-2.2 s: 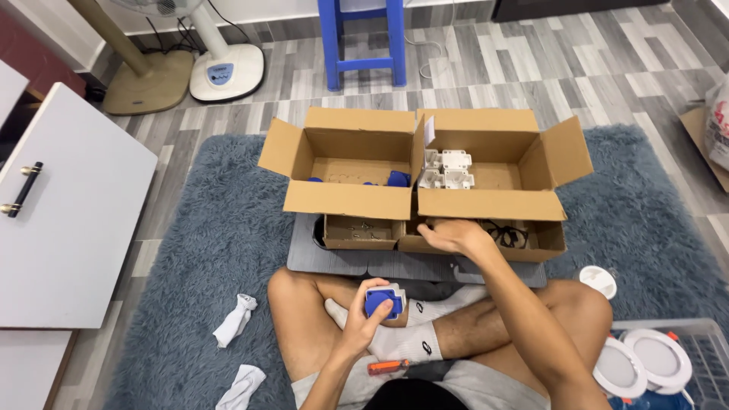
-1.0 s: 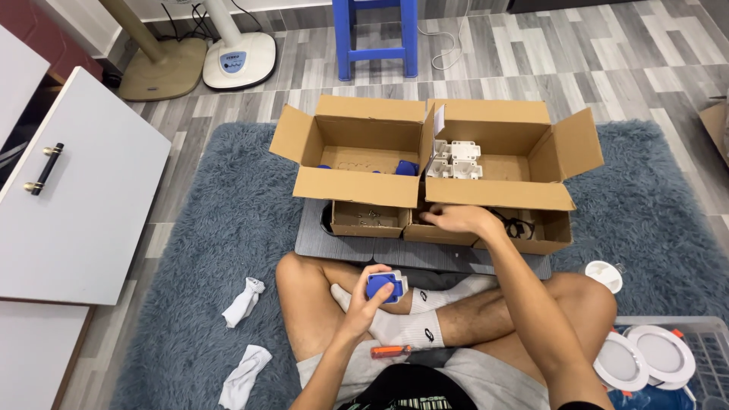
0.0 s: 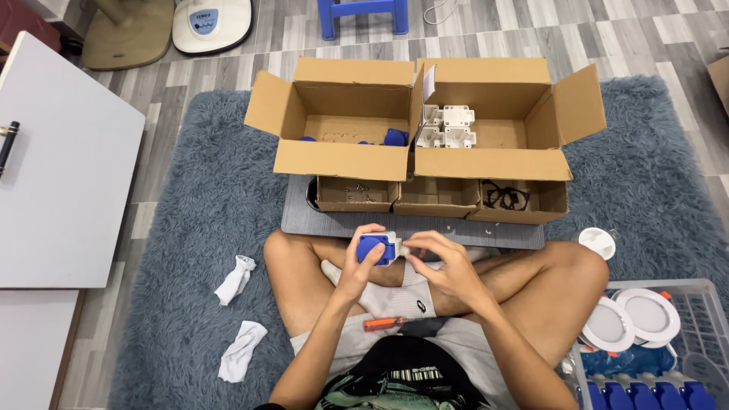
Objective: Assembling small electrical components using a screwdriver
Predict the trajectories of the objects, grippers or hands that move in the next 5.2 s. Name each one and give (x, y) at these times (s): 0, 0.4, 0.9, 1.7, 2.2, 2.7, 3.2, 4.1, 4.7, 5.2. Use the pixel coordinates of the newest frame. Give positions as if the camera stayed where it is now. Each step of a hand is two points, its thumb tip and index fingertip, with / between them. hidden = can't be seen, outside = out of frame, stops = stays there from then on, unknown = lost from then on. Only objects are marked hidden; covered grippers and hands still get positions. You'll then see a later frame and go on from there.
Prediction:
blue and white electrical socket: (377, 248) (389, 251) (404, 260) (384, 234) (387, 231) (388, 228) (387, 222) (385, 203) (385, 186) (385, 184)
glass jug with white lid: (591, 245) (591, 245) (591, 245) (591, 245) (595, 244) (628, 234) outside outside hidden hidden
left hand: (385, 245)/(385, 230) (401, 253)/(398, 235) (421, 272)/(410, 245) (403, 263)/(383, 223) (403, 255)/(386, 222) (405, 251)/(382, 219) (401, 248)/(370, 219) (397, 229)/(371, 199) (396, 211)/(370, 183) (394, 209)/(369, 180)
right hand: (407, 258)/(403, 245) (417, 258)/(413, 254) (424, 260)/(423, 252) (614, 228)/(618, 213) (604, 232)/(610, 236) (609, 234)/(662, 211) (726, 341)/outside outside unknown

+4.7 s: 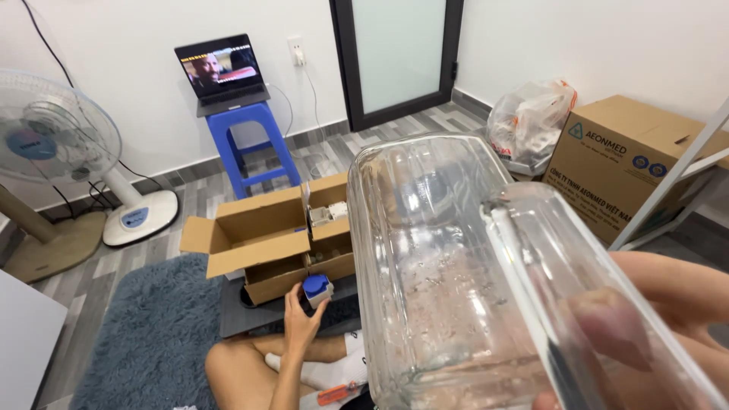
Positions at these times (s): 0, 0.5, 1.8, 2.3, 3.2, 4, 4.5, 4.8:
blue and white electrical socket: (317, 289) (316, 288) (335, 313) stops
glass jug with white lid: (483, 312) (472, 289) (497, 250) (484, 274) (453, 258) stops
orange-handled screwdriver: (337, 394) (337, 394) (337, 394) (337, 394) (327, 404) (344, 275) (320, 235) (312, 242)
left hand: (326, 300)/(300, 282) (325, 299)/(299, 281) (231, 357)/(222, 364) (219, 365)/(232, 373) (213, 377)/(228, 381) (208, 380)/(215, 387) (207, 345)/(196, 345) (240, 312)/(230, 309)

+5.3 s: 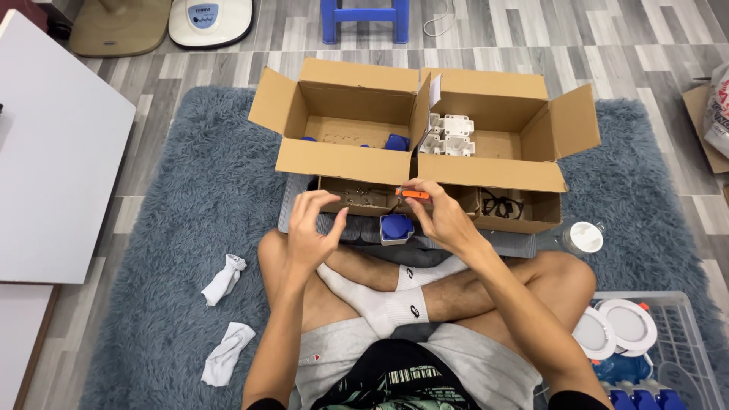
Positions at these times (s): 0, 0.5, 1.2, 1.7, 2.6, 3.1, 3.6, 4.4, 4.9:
orange-handled screwdriver: (410, 194) (435, 192) (459, 189) (458, 191) (473, 184) (469, 182) (468, 183) (437, 190) (435, 198)
left hand: (345, 209)/(340, 200) (361, 201)/(356, 183) (365, 194)/(370, 188) (369, 203)/(377, 201) (412, 244)/(400, 219) (412, 248)/(404, 227) stops
right hand: (407, 200)/(418, 186) (442, 195)/(455, 177) (481, 190)/(501, 174) (478, 193)/(497, 168) (481, 182)/(511, 143) (476, 180)/(501, 141) (471, 181)/(495, 148) (424, 195)/(435, 153) (435, 205)/(424, 159)

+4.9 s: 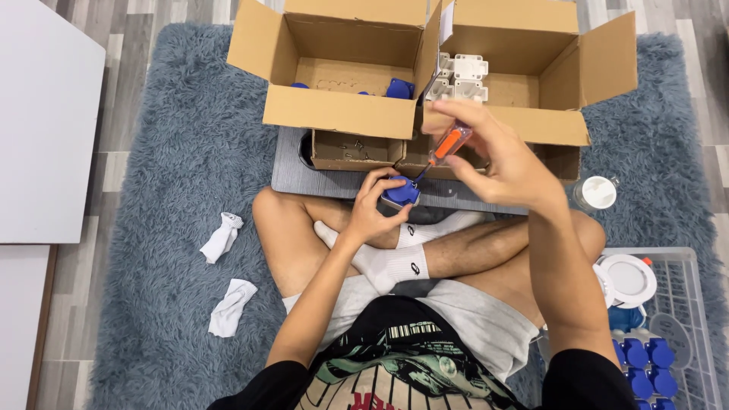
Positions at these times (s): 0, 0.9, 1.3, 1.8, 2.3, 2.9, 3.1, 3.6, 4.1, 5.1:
orange-handled screwdriver: (443, 149) (442, 147) (439, 142) (440, 150) (436, 153) (439, 151) (436, 154) (437, 159) (441, 164) (437, 158)
right hand: (445, 158)/(434, 104) (448, 156)/(427, 100) (419, 142)/(426, 100) (440, 157)/(424, 105) (413, 152)/(417, 108) (411, 142)/(427, 103) (412, 153)/(416, 110) (421, 164)/(418, 130) (447, 171)/(420, 126) (443, 167)/(422, 128)

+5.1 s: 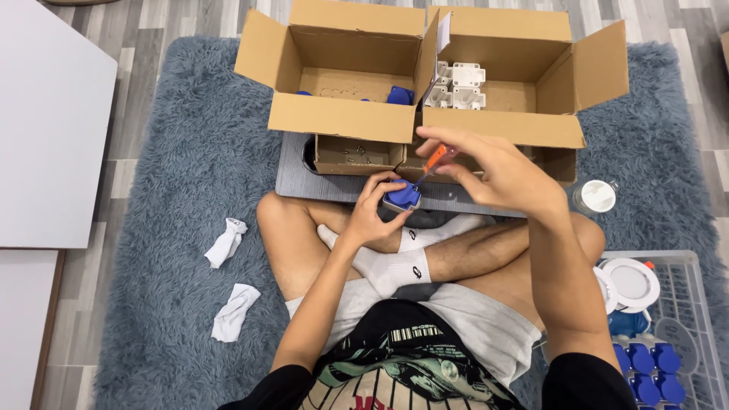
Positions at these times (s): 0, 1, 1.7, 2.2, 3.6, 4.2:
orange-handled screwdriver: (434, 161) (538, 220) (605, 284) (591, 294) (550, 205) (558, 206)
gray folding lap table: (431, 198) (431, 198) (431, 198) (431, 198) (391, 183) (394, 187)
left hand: (411, 212)/(406, 185) (409, 212)/(398, 187) (411, 214)/(387, 183) (332, 195)/(312, 176) (286, 184)/(280, 170) (286, 190)/(280, 175)
right hand: (441, 169)/(420, 131) (532, 216)/(578, 173) (592, 279)/(607, 267) (575, 284)/(594, 280) (535, 183)/(544, 188) (532, 190)/(545, 197)

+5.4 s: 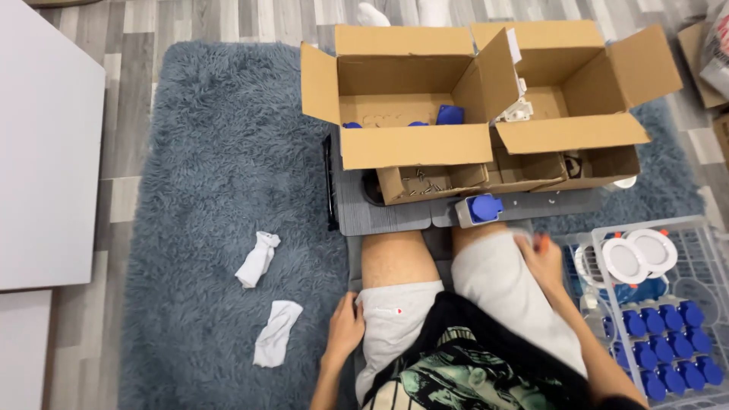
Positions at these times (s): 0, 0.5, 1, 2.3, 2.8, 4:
orange-handled screwdriver: (543, 244) (558, 237) (556, 259) (513, 250) (479, 267) (605, 213)
gray folding lap table: (450, 213) (450, 213) (450, 213) (450, 213) (450, 213) (431, 216)
left hand: (360, 305)/(358, 295) (362, 297)/(358, 296) (363, 243)/(357, 245) (424, 249)/(425, 244) (451, 274)/(446, 254) (329, 208)/(330, 211)
right hand: (519, 238)/(526, 246) (536, 231)/(544, 236) (543, 251)/(542, 262) (475, 243)/(466, 233) (480, 276)/(477, 261) (586, 200)/(592, 192)

